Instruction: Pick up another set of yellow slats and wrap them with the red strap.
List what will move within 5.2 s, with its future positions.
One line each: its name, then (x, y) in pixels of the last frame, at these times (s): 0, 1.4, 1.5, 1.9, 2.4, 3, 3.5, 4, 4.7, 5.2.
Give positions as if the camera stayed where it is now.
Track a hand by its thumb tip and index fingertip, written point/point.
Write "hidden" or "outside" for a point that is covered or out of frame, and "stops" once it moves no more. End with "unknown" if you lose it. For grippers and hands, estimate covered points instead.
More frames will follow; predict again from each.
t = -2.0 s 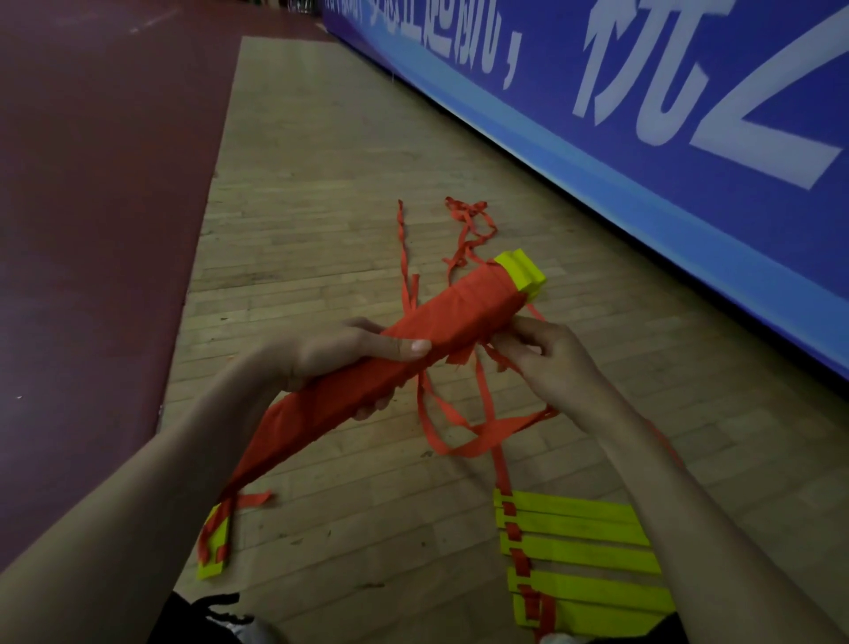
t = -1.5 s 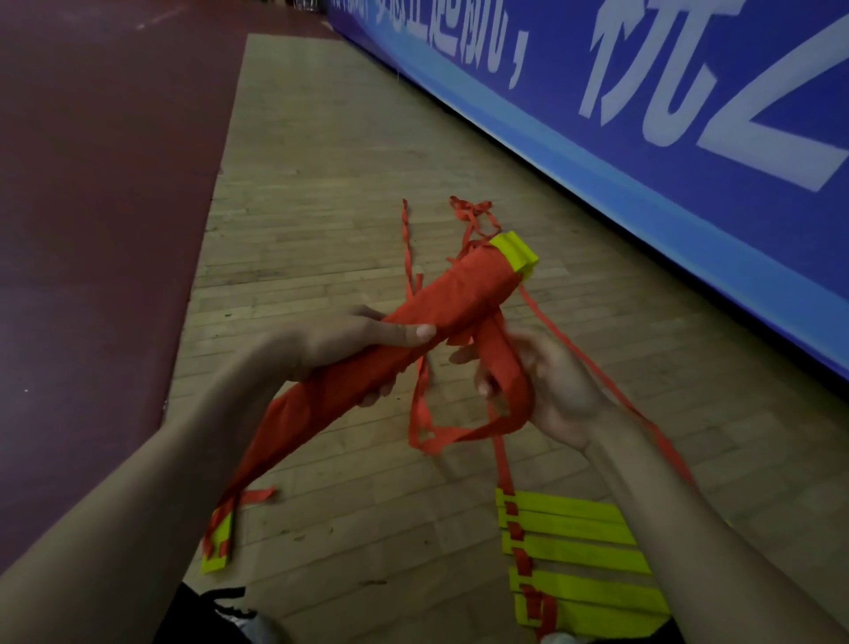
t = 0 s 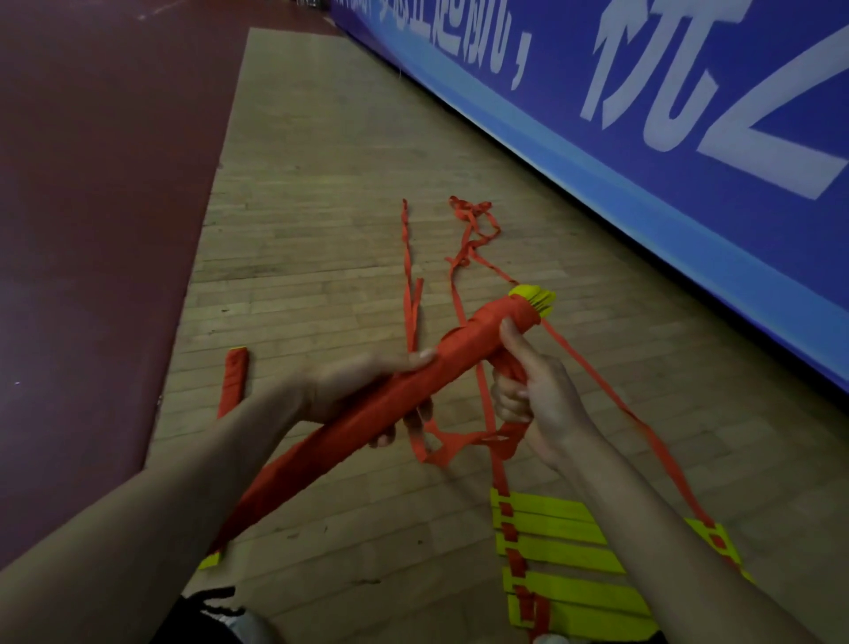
bundle of yellow slats wrapped in red: (371, 413) (371, 380) (371, 378) (357, 372) (354, 372) (386, 411) (374, 390) (379, 371) (376, 361) (363, 370)
long red strap: (512, 392) (515, 381) (519, 379) (497, 374) (505, 367) (518, 392) (506, 384) (501, 374) (495, 368) (512, 373)
right hand: (503, 320)/(505, 370) (490, 340)/(488, 338) (499, 327)/(498, 332) (491, 367)/(461, 355) (490, 327)/(475, 360) (516, 307)/(506, 353) (502, 322)/(470, 350) (498, 336)/(480, 347) (491, 379)/(460, 358) (487, 332)/(472, 372)

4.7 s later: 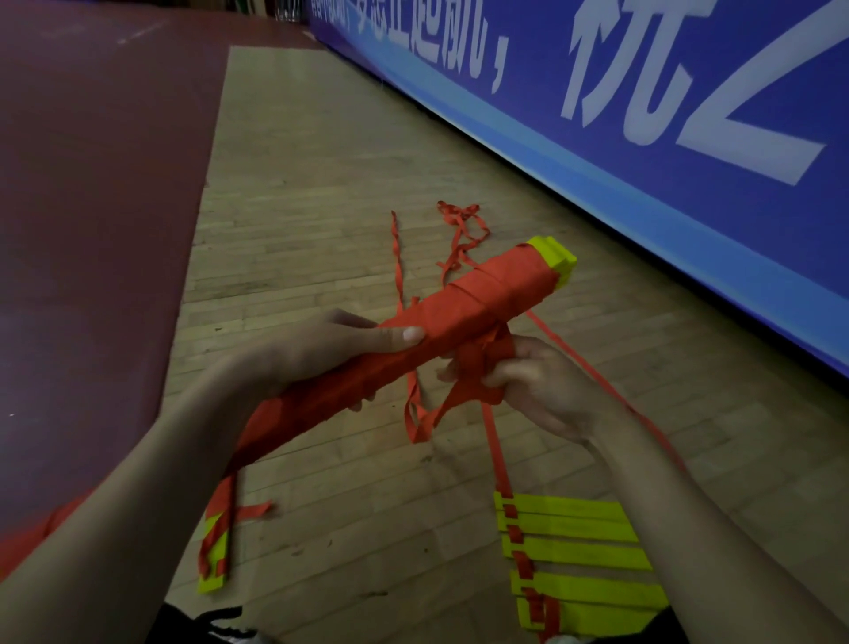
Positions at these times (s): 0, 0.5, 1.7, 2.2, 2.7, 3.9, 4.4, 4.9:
bundle of yellow slats wrapped in red: (365, 373) (353, 382) (374, 396) (376, 386) (371, 381) (359, 409) (378, 384) (391, 374)
long red strap: (484, 372) (502, 376) (503, 389) (512, 378) (483, 379) (505, 390) (496, 371) (503, 377)
left hand: (419, 334)/(403, 363) (432, 341)/(393, 355) (444, 361)/(440, 381) (435, 354)/(417, 373) (437, 346)/(422, 359) (466, 386)/(427, 352) unknown
right hand: (481, 383)/(448, 364) (475, 337)/(462, 377) (476, 339)/(454, 358) (493, 323)/(482, 341) (484, 398)/(452, 382) (483, 308)/(467, 377) (477, 307)/(468, 361) (482, 324)/(461, 371)

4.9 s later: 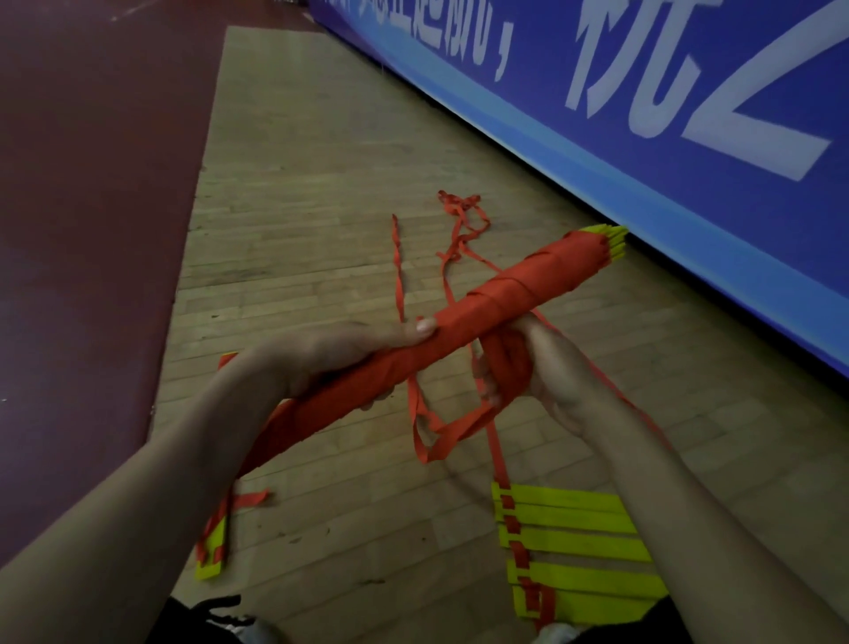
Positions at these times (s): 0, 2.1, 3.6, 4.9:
bundle of yellow slats wrapped in red: (398, 364) (404, 382) (385, 362) (397, 374)
long red strap: (511, 369) (511, 385) (508, 367) (506, 388)
left hand: (442, 331)/(434, 372) (450, 353)/(439, 375) (452, 343)/(414, 336) (439, 346)/(436, 363)
right hand: (490, 315)/(468, 363) (480, 327)/(471, 371) (496, 317)/(460, 356) (489, 346)/(460, 365)

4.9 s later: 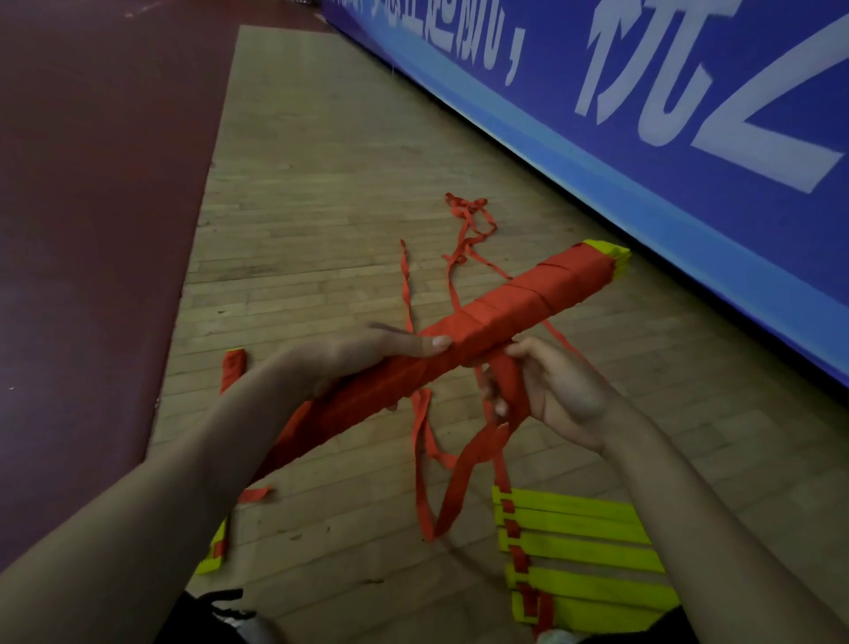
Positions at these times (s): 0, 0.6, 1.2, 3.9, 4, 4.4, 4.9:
bundle of yellow slats wrapped in red: (405, 374) (415, 377) (415, 366) hidden (423, 359) (431, 357) (437, 349)
left hand: (447, 348)/(443, 365) (466, 350)/(450, 368) (463, 341)/(450, 352) unknown
right hand: (497, 349)/(468, 367) (497, 354)/(470, 386) (503, 344)/(473, 376) (503, 340)/(470, 355) (498, 337)/(464, 362) (500, 363)/(468, 374) (494, 373)/(469, 375)

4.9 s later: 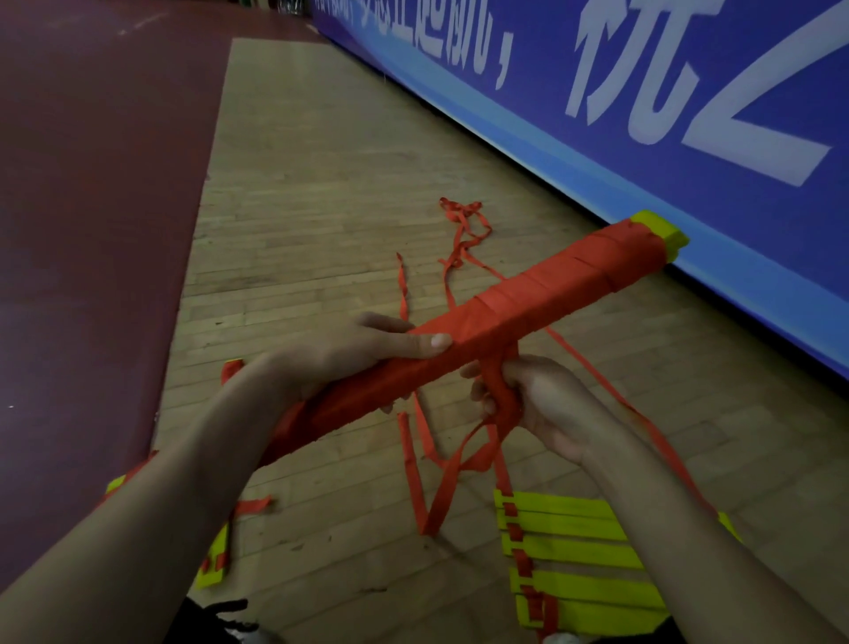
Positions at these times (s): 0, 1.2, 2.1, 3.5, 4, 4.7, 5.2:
long red strap: (501, 396) (502, 393) (518, 393) (522, 387) (516, 381) (511, 418) (518, 400)
left hand: (451, 340)/(440, 355) (454, 360)/(416, 354) (453, 352)/(450, 376) (458, 342)/(448, 349) (451, 340)/(431, 350) (480, 375)/(446, 342) (443, 352)/(433, 391)
right hand: (486, 377)/(462, 380) (470, 358)/(466, 369) (491, 326)/(480, 354) (514, 365)/(496, 372) (498, 339)/(479, 363) (488, 312)/(483, 370) (487, 316)/(471, 356)

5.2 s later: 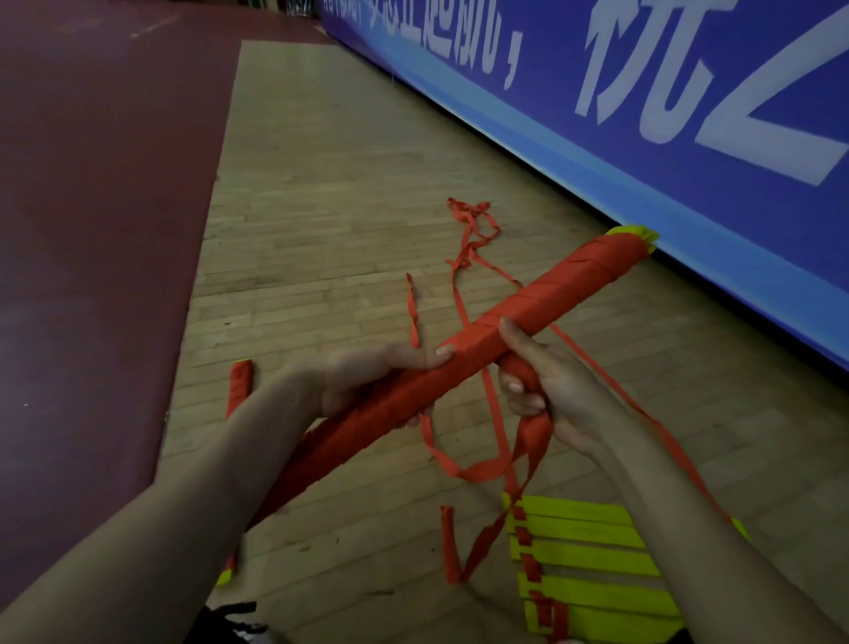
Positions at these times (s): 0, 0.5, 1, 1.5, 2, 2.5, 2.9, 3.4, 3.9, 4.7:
bundle of yellow slats wrapped in red: (440, 368) (455, 344) (451, 335) (445, 330) (438, 335) (456, 352) (474, 380) (473, 362) (471, 351) (462, 343)
long red strap: (531, 405) (527, 399) (517, 394) (543, 388) (527, 390) (522, 442) (539, 440) (559, 421) (533, 402) (547, 391)
left hand: (454, 356)/(443, 395) (454, 356)/(447, 369) (456, 344)/(450, 358) (454, 336)/(446, 348) (454, 341)/(434, 346) (471, 362)/(454, 331) (508, 389)/(472, 355) (484, 365)/(479, 386) (474, 373)/(477, 374) (470, 365)/(469, 354)
right hand: (499, 319)/(482, 360) (515, 346)/(482, 371) (502, 357)/(490, 361) (507, 338)/(506, 353) (502, 348)/(497, 363) (493, 319)/(488, 365) (519, 321)/(511, 353) (534, 304)/(517, 337) (515, 371)/(496, 381) (531, 361)/(524, 372)

